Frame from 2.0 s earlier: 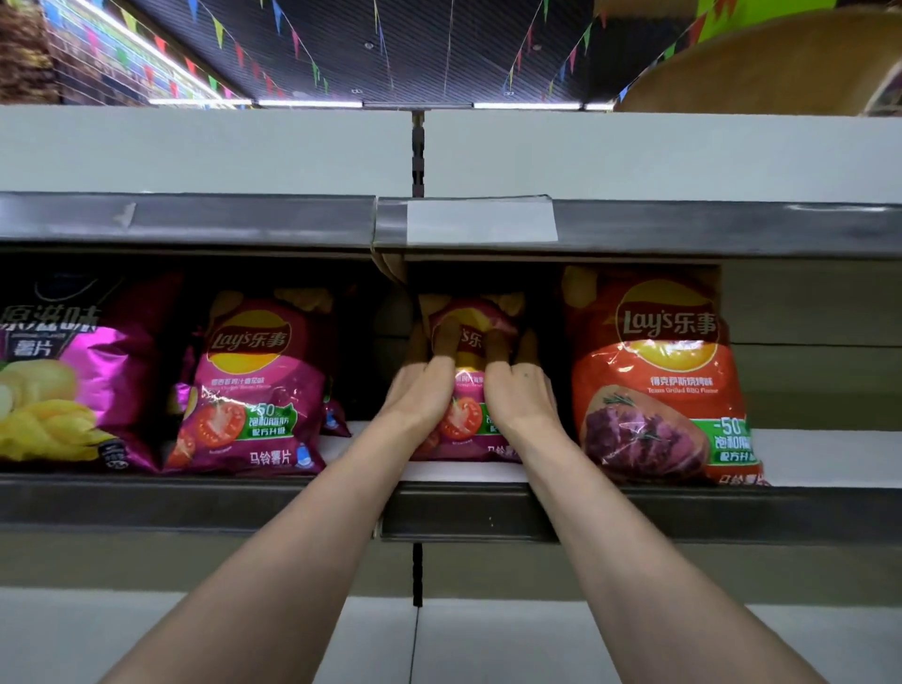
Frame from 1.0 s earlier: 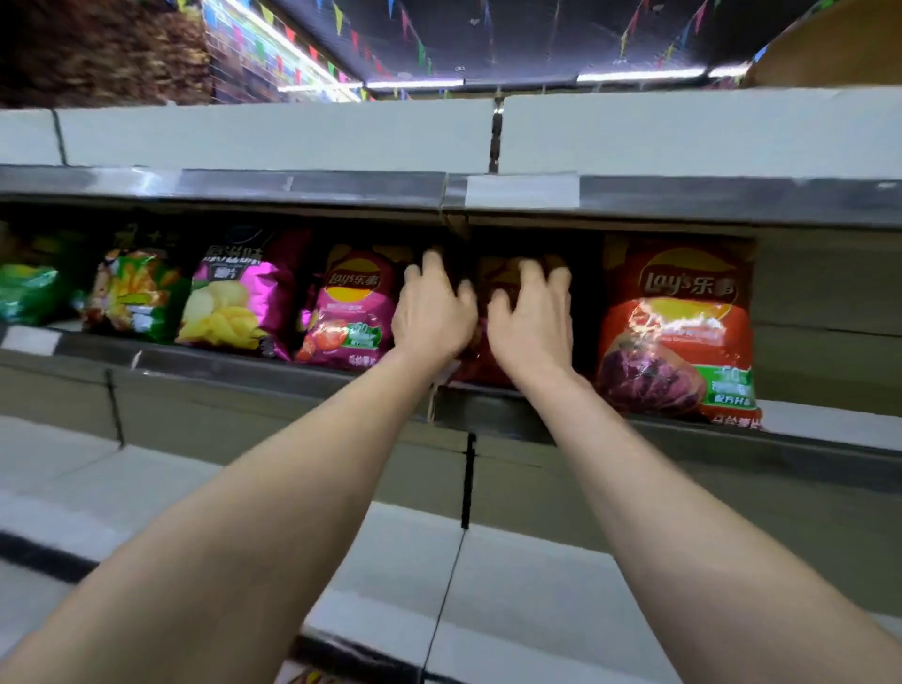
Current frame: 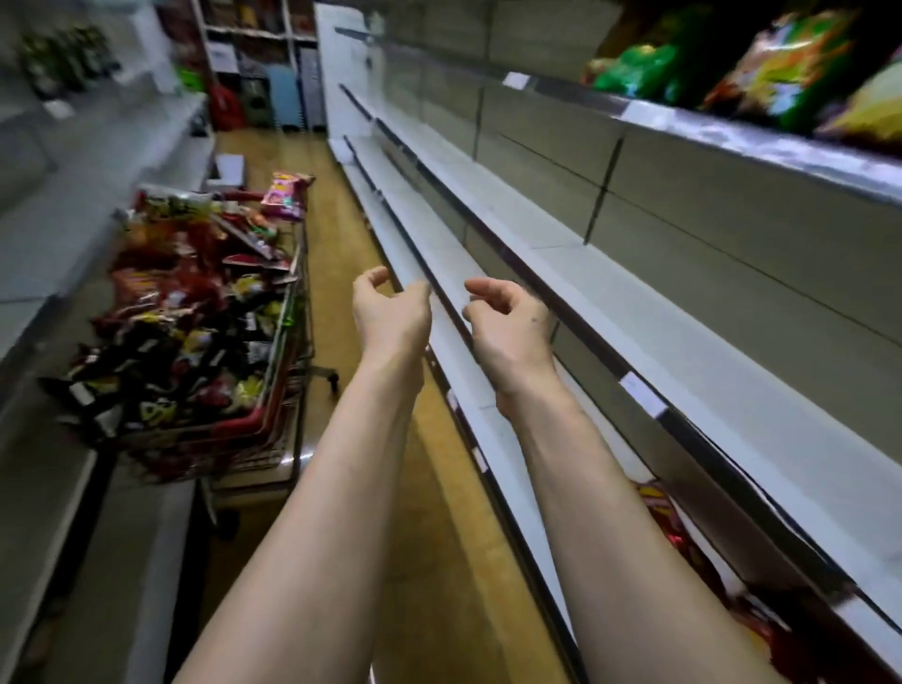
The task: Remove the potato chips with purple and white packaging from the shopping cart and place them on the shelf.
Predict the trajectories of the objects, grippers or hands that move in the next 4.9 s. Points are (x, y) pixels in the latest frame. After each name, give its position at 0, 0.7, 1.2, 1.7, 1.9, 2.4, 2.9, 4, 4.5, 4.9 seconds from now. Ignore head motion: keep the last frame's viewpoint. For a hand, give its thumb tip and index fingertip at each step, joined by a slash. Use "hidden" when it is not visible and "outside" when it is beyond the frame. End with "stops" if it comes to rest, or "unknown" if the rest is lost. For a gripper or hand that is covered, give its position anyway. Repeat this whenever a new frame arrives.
purple Lay's tomato chip bag: (286, 195) (286, 195) (286, 195) (286, 195) (286, 195) (286, 195) (286, 195) (237, 137) (159, 129) (94, 177)
left hand: (417, 281)/(389, 268) (163, 257)/(135, 257) (208, 209)/(185, 212) (146, 224)/(125, 227) (125, 236)/(105, 241) (134, 235)/(126, 239) (245, 177)/(239, 178) (234, 124)/(223, 145) (156, 112)/(157, 130) (101, 155)/(102, 197)
right hand: (471, 303)/(463, 277) (186, 249)/(180, 233) (223, 195)/(215, 185) (221, 205)/(218, 199) (205, 218)/(203, 215) (191, 233)/(191, 230) (262, 192)/(270, 192) (241, 137)/(246, 137) (152, 97)/(159, 112) (183, 210)/(202, 210)

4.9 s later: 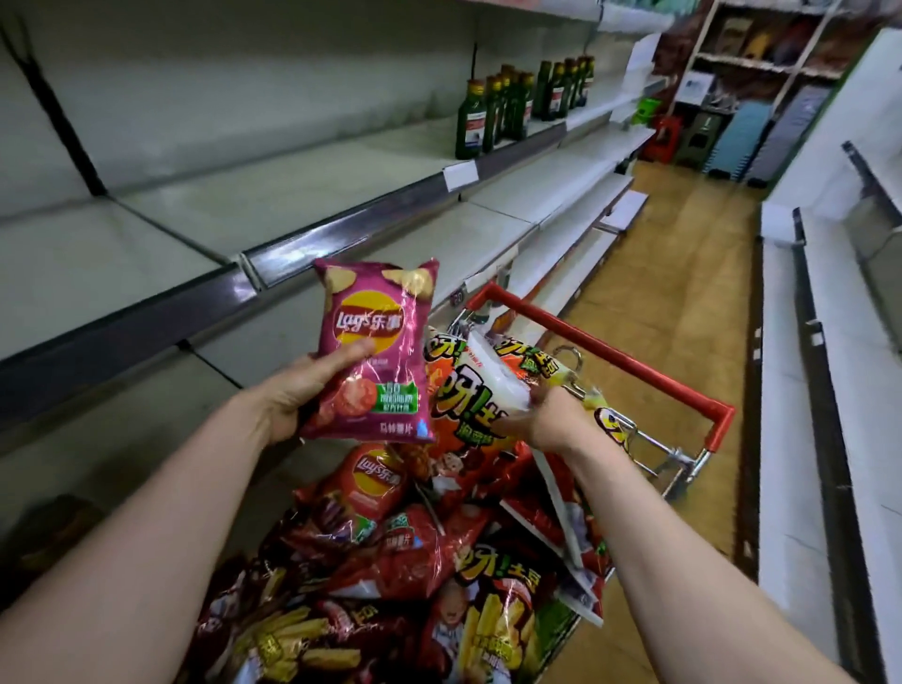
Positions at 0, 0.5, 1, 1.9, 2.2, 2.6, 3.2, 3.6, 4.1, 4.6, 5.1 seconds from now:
purple Lay's tomato chip bag: (372, 353) (349, 317) (374, 338) (479, 482) outside hidden hidden hidden hidden hidden hidden
red-orange potato stick bag: (472, 409) (431, 378) (493, 390) (755, 669) hidden hidden hidden hidden hidden hidden hidden
left hand: (379, 352)/(379, 366) (331, 309)/(380, 327) (361, 322)/(399, 351) (524, 546)/(462, 456) unknown
right hand: (483, 424)/(518, 420) (460, 314)/(466, 307) (424, 437)/(482, 409) outside unknown

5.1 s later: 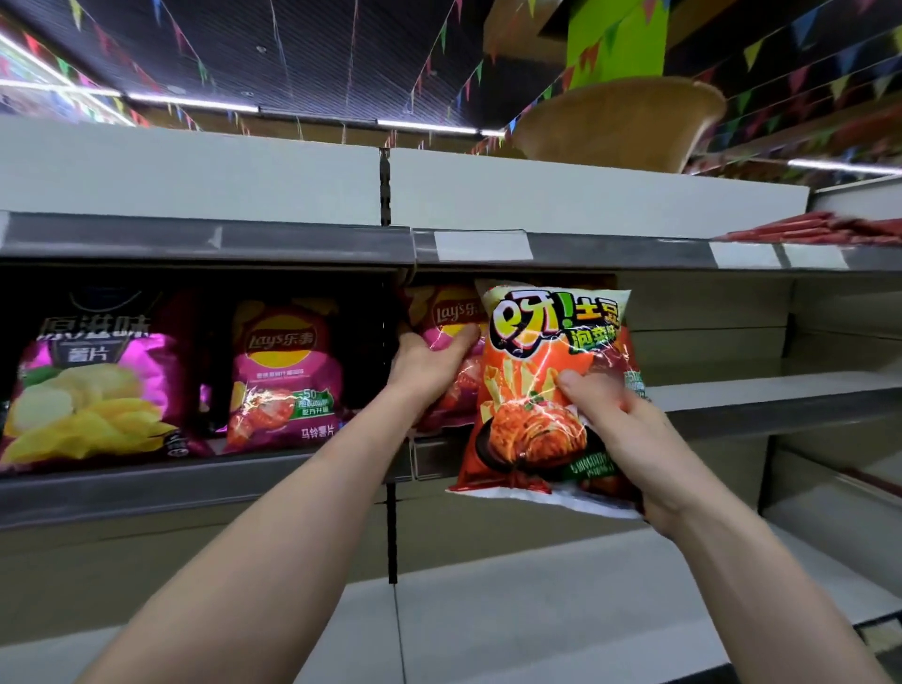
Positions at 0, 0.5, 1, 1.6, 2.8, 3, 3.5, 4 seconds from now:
purple Lay's tomato chip bag: (445, 353) (456, 358) (457, 358) (460, 357) (459, 367) stops
red-orange potato stick bag: (550, 395) (559, 375) (576, 373) (582, 376) (632, 392) (694, 405) (724, 363) (671, 343)
left hand: (475, 318)/(429, 337) (474, 346)/(422, 316) (513, 373)/(476, 321) (513, 386)/(484, 314) (632, 346)/(565, 323) (699, 350)/(644, 342) (729, 317)/(643, 338) (673, 304)/(647, 324)
right hand: (555, 372)/(558, 370) (568, 347)/(582, 352) (582, 355)/(591, 364) (586, 355)/(595, 368) (650, 363)/(634, 376) (724, 362)/(691, 394) (742, 323)/(724, 364) (681, 315)/(682, 348)

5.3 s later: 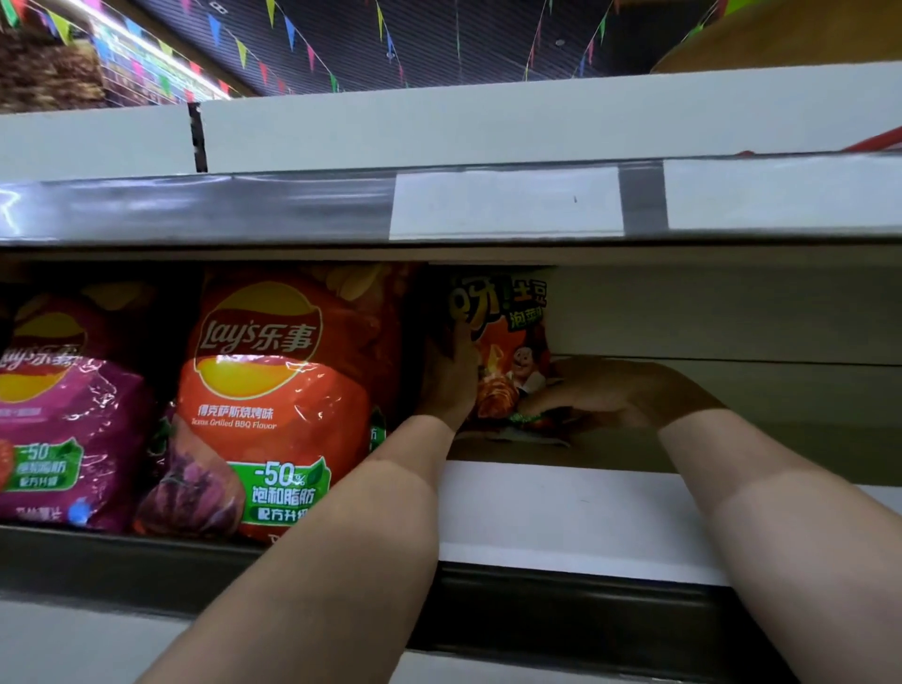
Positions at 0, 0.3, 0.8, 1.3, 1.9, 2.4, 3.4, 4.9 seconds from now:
red-orange potato stick bag: (503, 353) (505, 355) (515, 361) (519, 363) (451, 477) hidden hidden hidden
left hand: (460, 316)/(435, 311) (483, 327)/(438, 295) (489, 338)/(480, 293) (495, 323)/(481, 319) outside unknown
right hand: (508, 415)/(512, 390) (508, 413)/(512, 382) (498, 385)/(507, 351) (505, 326)/(514, 339) outside unknown

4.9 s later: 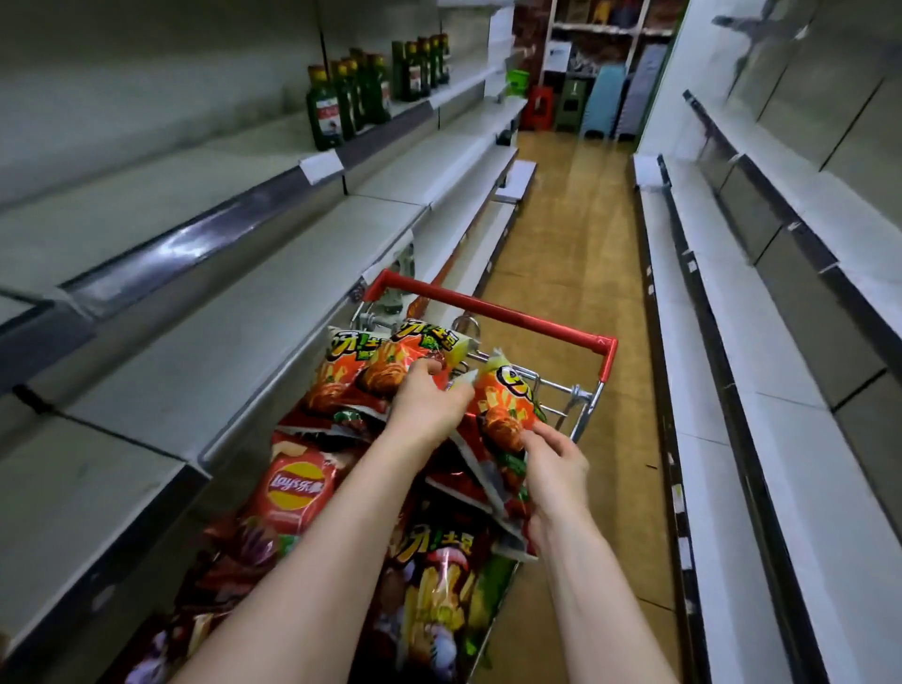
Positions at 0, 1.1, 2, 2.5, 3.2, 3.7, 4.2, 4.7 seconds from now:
red-orange potato stick bag: (505, 416) (452, 314) (329, 370) (342, 340) (397, 388) outside hidden hidden
red-orange potato stick bag: (409, 360) hidden (410, 375) (387, 413) (463, 466) outside hidden hidden
left hand: (472, 380)/(444, 359) (445, 298)/(443, 318) (327, 362)/(330, 376) (324, 327)/(349, 350) (403, 350)/(442, 383) outside unknown
right hand: (519, 431)/(523, 422) (465, 293)/(457, 316) (400, 365)/(433, 395) (399, 414)/(404, 417) (452, 428)/(454, 420) outside unknown

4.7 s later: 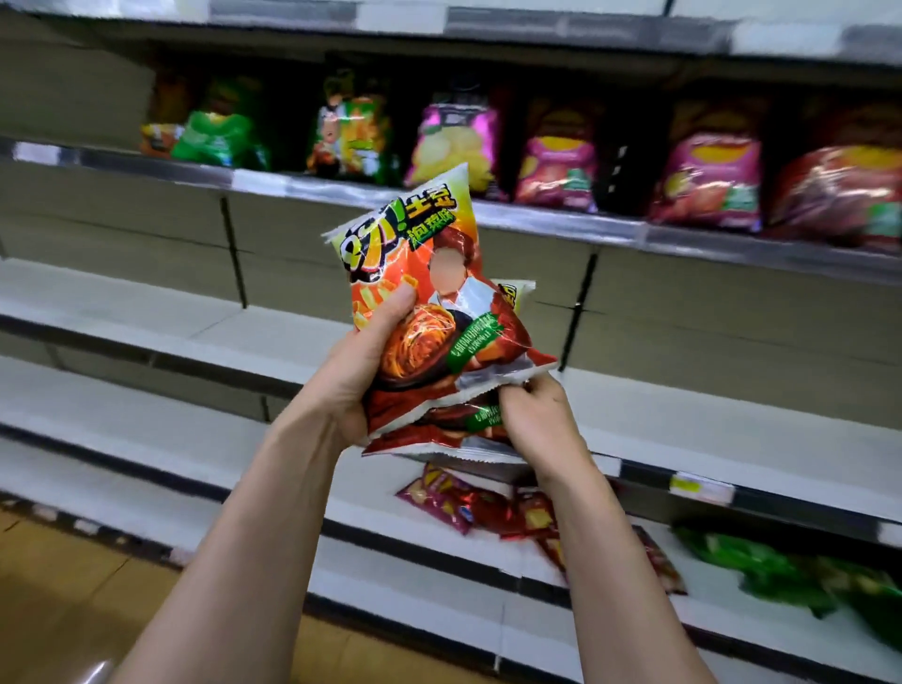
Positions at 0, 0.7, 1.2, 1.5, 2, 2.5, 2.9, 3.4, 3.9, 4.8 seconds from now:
red-orange potato stick bag: (430, 310) (739, 168) outside outside outside outside outside outside outside outside
red-orange potato stick bag: (468, 412) (742, 297) outside outside outside outside outside outside outside hidden
left hand: (418, 291)/(443, 317) (723, 152)/(742, 193) outside outside outside outside outside outside outside outside
right hand: (501, 382)/(484, 373) (777, 259)/(788, 235) outside outside outside outside outside outside outside outside

